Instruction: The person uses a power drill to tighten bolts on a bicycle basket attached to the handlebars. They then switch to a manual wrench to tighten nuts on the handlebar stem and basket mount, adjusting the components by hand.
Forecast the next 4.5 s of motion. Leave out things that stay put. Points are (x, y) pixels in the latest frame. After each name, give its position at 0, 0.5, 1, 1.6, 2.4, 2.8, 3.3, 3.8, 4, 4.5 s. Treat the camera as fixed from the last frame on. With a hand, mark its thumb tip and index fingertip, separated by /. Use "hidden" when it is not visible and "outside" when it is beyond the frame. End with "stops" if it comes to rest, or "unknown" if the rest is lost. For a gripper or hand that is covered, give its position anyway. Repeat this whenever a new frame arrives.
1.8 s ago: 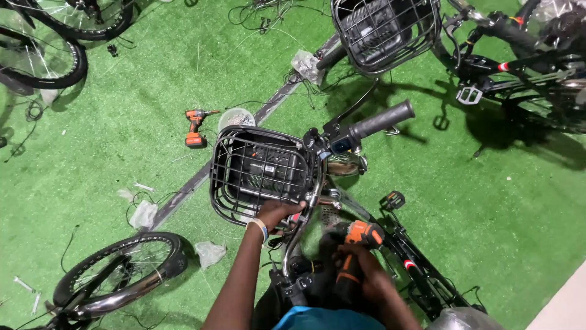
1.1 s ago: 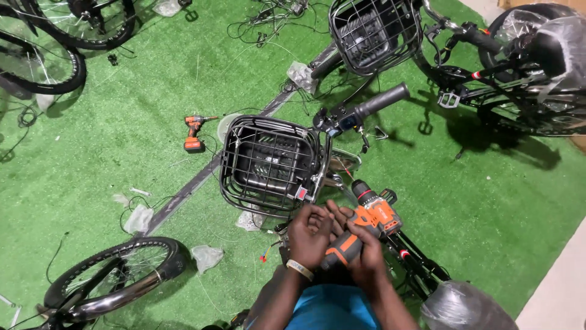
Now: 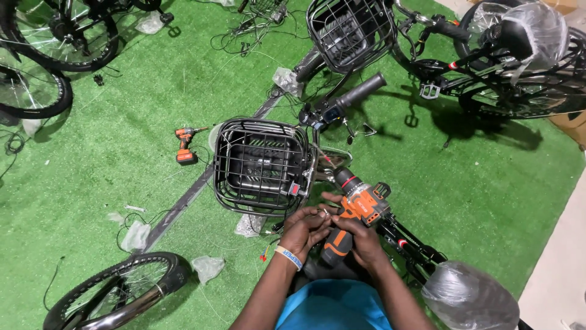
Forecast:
orange and grey cordless drill with long bit: (359, 209) (361, 208) (357, 204) (344, 196) (336, 197) (337, 196) (335, 199) (338, 199) (356, 206) (383, 227)
left hand: (324, 216)/(317, 212) (327, 220)/(317, 218) (324, 211)/(311, 214) (304, 195)/(287, 184) (304, 193)/(291, 186) (304, 193)/(291, 186) (305, 193)/(292, 186) (307, 193)/(293, 186) (310, 195)/(294, 186) (312, 196)/(291, 186)
right hand: (329, 216)/(326, 198) (329, 218)/(335, 205) (330, 210)/(335, 199) (322, 195)/(329, 195) (313, 192)/(322, 193) (313, 192)/(322, 191) (310, 193)/(319, 194) (322, 190)/(324, 199) (345, 199)/(342, 211) (373, 228)/(364, 232)

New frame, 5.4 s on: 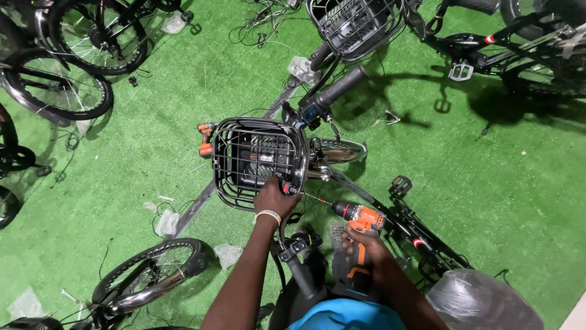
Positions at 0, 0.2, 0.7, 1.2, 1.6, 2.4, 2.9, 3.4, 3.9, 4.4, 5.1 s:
orange and grey cordless drill with long bit: (363, 227) (363, 226) (364, 225) (362, 224) (364, 218) (366, 213) (366, 212) (363, 216) (389, 243) (428, 245) (421, 240)
small black handlebar display with red label: (287, 188) (286, 188) (286, 188) (287, 187) (287, 186) (288, 186) (288, 186) (289, 186) (289, 189) (294, 189) (301, 190)
left hand: (301, 195)/(279, 182) (301, 196)/(279, 181) (302, 196)/(278, 180) (298, 194)/(281, 181) (297, 193)/(279, 179) (296, 192)/(280, 182) (294, 192)/(278, 177) (297, 193)/(280, 182) (298, 185)/(293, 188) (309, 187)/(281, 183) (312, 195)/(293, 190)
right hand: (348, 227)/(346, 232) (347, 226)/(343, 235) (348, 225)/(344, 233) (348, 227)/(345, 234) (350, 226)/(349, 231) (349, 223)/(346, 226) (346, 226)/(352, 228) (345, 230)/(346, 230) (374, 246)/(367, 249) (409, 239)/(406, 246) (402, 237)/(401, 241)

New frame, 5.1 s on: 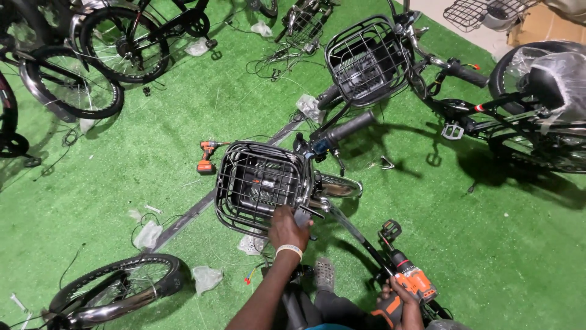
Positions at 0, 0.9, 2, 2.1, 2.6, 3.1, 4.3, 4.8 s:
orange and grey cordless drill with long bit: (410, 284) (419, 283) outside outside (415, 312) (329, 122) (319, 113) (312, 148)
left hand: (311, 224)/(293, 216) (294, 239)/(294, 218) (287, 237)/(293, 223) (291, 235)/(295, 221) (307, 302)/(269, 292) (297, 288)/(256, 284) (288, 290)/(256, 271) (283, 289)/(252, 267)
right hand: (392, 278)/(390, 283) (408, 275)/(390, 273) outside outside (390, 329)/(430, 293) (334, 143)/(335, 126) (306, 141)/(309, 126) (331, 159)/(325, 141)

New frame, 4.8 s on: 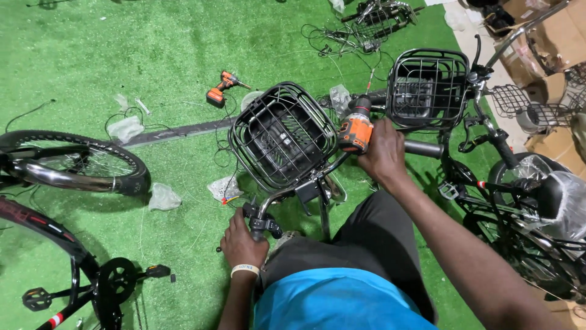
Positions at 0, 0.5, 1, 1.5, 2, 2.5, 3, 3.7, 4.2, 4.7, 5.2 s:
orange and grey cordless drill with long bit: (357, 133) (372, 119) (382, 116) (394, 119) (396, 112) (396, 119) (438, 120) (533, 222) outside outside (497, 202)
black bicycle with basket and handlebar display: (322, 183) (324, 184) (323, 182) (331, 182) (336, 182) (333, 185) (346, 184) (418, 179) (268, 191) stops
left hand: (258, 242)/(239, 209) (259, 240)/(241, 211) (261, 240)/(239, 207) (262, 237)/(244, 206) (278, 238)/(265, 184) (366, 125)/(364, 114) (383, 105)/(355, 106) (417, 140)/(406, 138) (559, 175)/(553, 170) (517, 147)/(507, 147) (501, 127)/(495, 138)
right hand: (368, 152)/(373, 133) (369, 144)/(385, 132) (366, 134)/(394, 127) (382, 143)/(376, 125) (384, 133)/(381, 128) (380, 132)/(390, 125) (409, 128)/(417, 113) (524, 214)/(520, 208) outside/(583, 234) outside/(573, 199) (494, 203)/(486, 208)

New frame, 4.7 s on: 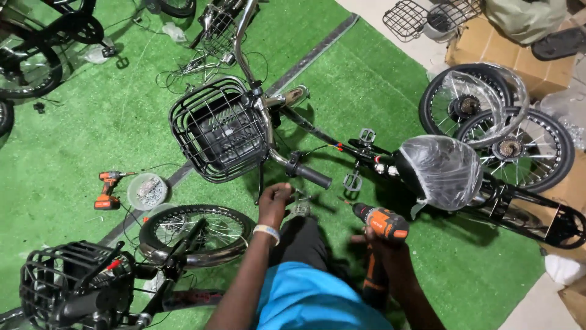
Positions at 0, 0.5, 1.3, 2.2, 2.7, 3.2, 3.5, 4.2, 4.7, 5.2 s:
orange and grey cordless drill with long bit: (383, 229) (359, 209) (339, 206) (336, 201) (332, 203) (332, 203) (332, 203) (332, 203) hidden hidden
bunch of metal hex keys: (301, 194) (301, 194) (301, 194) (320, 207) (352, 221) (330, 227) (296, 214) (317, 164) (298, 172) (282, 168)
black bicycle with basket and one bare handlebar end: (353, 151) (353, 151) (353, 151) (353, 151) (353, 151) (353, 151) (353, 151) (349, 152) (335, 144) (316, 129)
left hand: (289, 187)/(287, 185) (282, 158)/(291, 165) (314, 201)/(314, 197) (321, 209)/(319, 209) (346, 231)/(342, 228) (326, 231)/(324, 230) (294, 218)/(291, 216) (266, 176)/(261, 171) (253, 137)/(252, 144) (232, 122)/(236, 131)
right hand: (368, 231)/(364, 229) (348, 218)/(354, 219) (338, 217)/(344, 209) (328, 213)/(331, 215) (351, 228)/(346, 225) (333, 235)/(334, 238) (303, 213)/(298, 230) (314, 170)/(319, 167) (296, 182)/(301, 178) (277, 180)/(280, 176)

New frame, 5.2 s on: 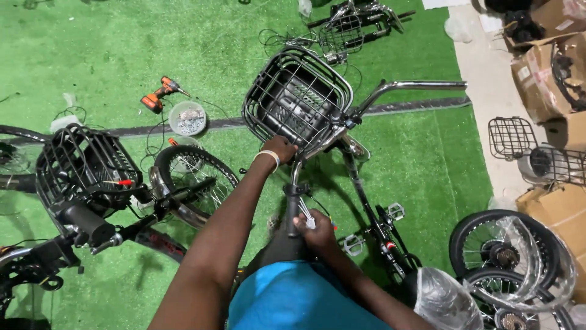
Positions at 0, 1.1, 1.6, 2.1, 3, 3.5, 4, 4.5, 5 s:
bunch of metal hex keys: (307, 215) (315, 211) (341, 165) (329, 187) (338, 186) (332, 188) (326, 193) (321, 194) (324, 191)
black bicycle with basket and one bare handlebar end: (359, 188) (348, 171) (346, 133) (346, 133) (346, 143) stops
left hand: (295, 147)/(293, 155) (286, 181)/(288, 179) (328, 164)/(332, 160) (316, 195)/(306, 176) (294, 172)/(299, 180) (293, 176)/(295, 175) (293, 182)/(301, 182) stops
right hand: (295, 220)/(299, 217) (305, 222)/(310, 225) (334, 171)/(336, 168) (331, 197)/(324, 176) (330, 192)/(333, 193) (327, 191)/(332, 191) (322, 195)/(330, 195) (320, 197)/(328, 195) (320, 191)/(328, 194)

